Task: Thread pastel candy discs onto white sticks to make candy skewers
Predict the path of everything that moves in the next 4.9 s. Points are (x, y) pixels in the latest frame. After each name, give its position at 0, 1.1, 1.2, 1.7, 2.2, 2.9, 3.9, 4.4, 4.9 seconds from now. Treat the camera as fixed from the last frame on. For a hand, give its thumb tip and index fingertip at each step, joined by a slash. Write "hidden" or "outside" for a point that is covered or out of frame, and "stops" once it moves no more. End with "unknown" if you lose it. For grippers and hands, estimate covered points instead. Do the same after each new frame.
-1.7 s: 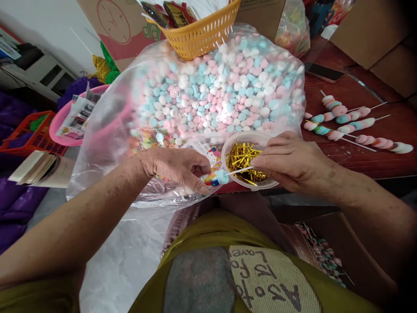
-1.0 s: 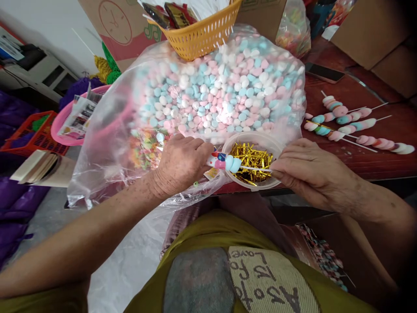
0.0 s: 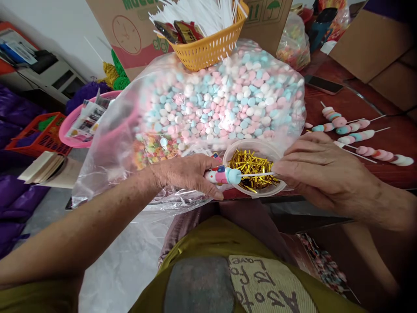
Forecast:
blue and pink candy skewer: (218, 177) (222, 198) (218, 198) (203, 202) (224, 209) (206, 202) (206, 207) (213, 205) (207, 218)
clear printed candy wrapper: (214, 177) (221, 201) (216, 202) (200, 212) (222, 210) (206, 205) (206, 211) (212, 209) (206, 222)
gold twist tie: hidden hidden hidden hidden hidden hidden (220, 192) (218, 184) (214, 201)
left hand: (222, 200)/(224, 190) (236, 189)/(235, 200) (230, 183)/(229, 194) (221, 202)/(225, 204) (231, 215)/(226, 218) (220, 187)/(219, 194) (213, 186)/(217, 187) (219, 192)/(222, 200) (217, 206)/(219, 205)
right hand: (283, 179)/(272, 183) (247, 171)/(249, 177) (246, 160)/(242, 159) (217, 186)/(221, 197) (232, 216)/(233, 216) (250, 154)/(248, 159) (228, 197)/(233, 205) (220, 188)/(232, 199) (220, 206)/(219, 213)

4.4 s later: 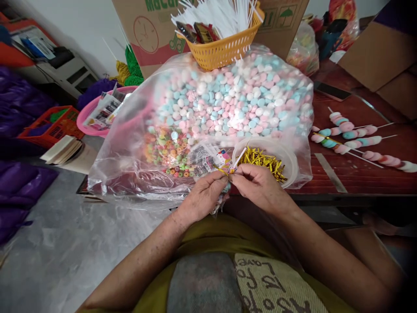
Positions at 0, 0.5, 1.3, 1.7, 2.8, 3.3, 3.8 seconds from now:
blue and pink candy skewer: (222, 193) (218, 202) (210, 158) (175, 177) (263, 206) hidden hidden
clear printed candy wrapper: (221, 197) (216, 205) (210, 160) (175, 177) (259, 204) hidden hidden
gold twist tie: (227, 173) (224, 187) hidden hidden hidden hidden hidden
left hand: (228, 180)/(231, 188) (229, 189)/(228, 192) (186, 169)/(193, 164) (130, 166)/(172, 175) (248, 202)/(249, 195) (217, 159)/(211, 154) (212, 143)/(213, 145)
right hand: (229, 177)/(240, 188) (230, 191)/(228, 198) (208, 167)/(211, 177) (177, 190)/(184, 200) unknown

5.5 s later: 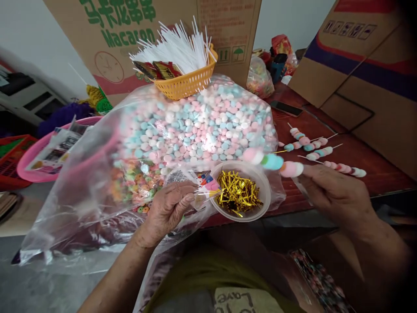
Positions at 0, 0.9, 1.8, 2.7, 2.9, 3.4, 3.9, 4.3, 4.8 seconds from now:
pink, blue and green candy skewer: (272, 162) (246, 197) (251, 197) (213, 219) (210, 224) (202, 229) (194, 235) (195, 223) (196, 244)
clear printed candy wrapper: (199, 187) (191, 207) (194, 206) (208, 220) (211, 225) (206, 224) (202, 223) (198, 222) (200, 238)
left hand: (190, 197)/(196, 195) (191, 211)/(195, 202) (187, 208)/(195, 202) (217, 241)/(212, 224) (226, 257)/(220, 235) (220, 224)/(224, 196) unknown
right hand: (299, 180)/(289, 173) (286, 209)/(268, 203) (289, 214)/(275, 204) (255, 216)/(242, 217) (240, 221)/(234, 221) (233, 219)/(233, 223) (241, 223)/(243, 231) (227, 213)/(229, 216) (232, 213)/(240, 224)

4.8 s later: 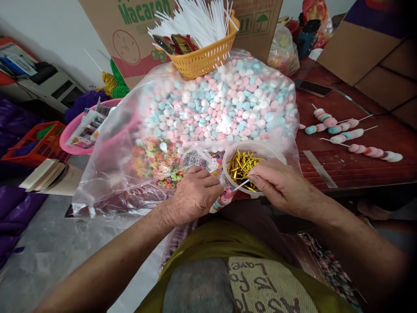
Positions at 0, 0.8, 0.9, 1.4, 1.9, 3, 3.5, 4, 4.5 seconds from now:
pink, blue and green candy skewer: (214, 205) (229, 204) (220, 197) (205, 221) hidden (208, 200) (205, 196) (193, 221) (187, 221)
clear printed candy wrapper: (218, 203) (232, 201) (222, 194) (207, 218) hidden (208, 200) (206, 193) (193, 221) (187, 223)
gold twist tie: hidden hidden hidden hidden hidden (210, 172) (203, 176) (199, 186) hidden
left hand: (223, 191)/(222, 194) (233, 187)/(235, 200) (230, 182)/(229, 194) (228, 205)/(228, 212) (227, 194)/(230, 194) (219, 176)/(218, 175) (209, 179)/(211, 177) (199, 191)/(206, 188) (199, 185)/(200, 180)
right hand: (249, 179)/(256, 191) (251, 167)/(243, 172) (241, 181)/(234, 174) (239, 185)/(231, 186) (236, 190)/(241, 203) (222, 180)/(212, 178) (214, 178)/(213, 167) (199, 194)/(206, 198) (191, 186)/(206, 192)

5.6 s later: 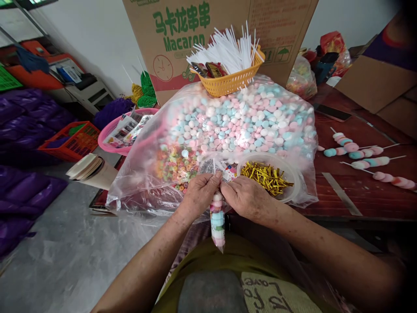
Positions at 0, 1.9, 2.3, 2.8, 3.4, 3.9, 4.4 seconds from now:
pink, blue and green candy skewer: (218, 221) (216, 177) (207, 168) (203, 200) (199, 168) (223, 167) (240, 167)
clear printed candy wrapper: (218, 223) (216, 177) (207, 168) (203, 200) (199, 168) (223, 165) (241, 165)

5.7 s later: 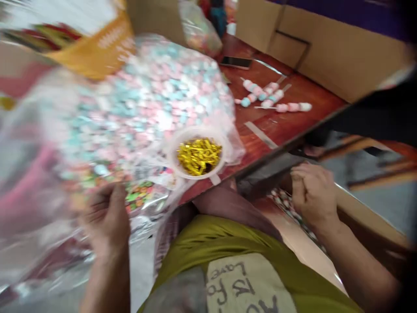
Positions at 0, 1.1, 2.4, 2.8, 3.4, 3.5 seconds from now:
pink candy skewer with white tip: (293, 107) (293, 107) (261, 101) (184, 137) (177, 143) (185, 143)
clear printed candy wrapper: hidden (147, 185) (160, 164) (149, 181) (142, 191) (145, 189)
left hand: (125, 188)/(123, 189) (145, 188)/(144, 196) (154, 176)/(164, 174) (140, 192)/(151, 182) (131, 198)/(150, 202) (130, 197)/(147, 206)
right hand: (290, 181)/(284, 179) (156, 189)/(144, 172) (256, 95)/(255, 103) (200, 109)/(178, 101) (190, 108)/(172, 101) (196, 108)/(181, 100)

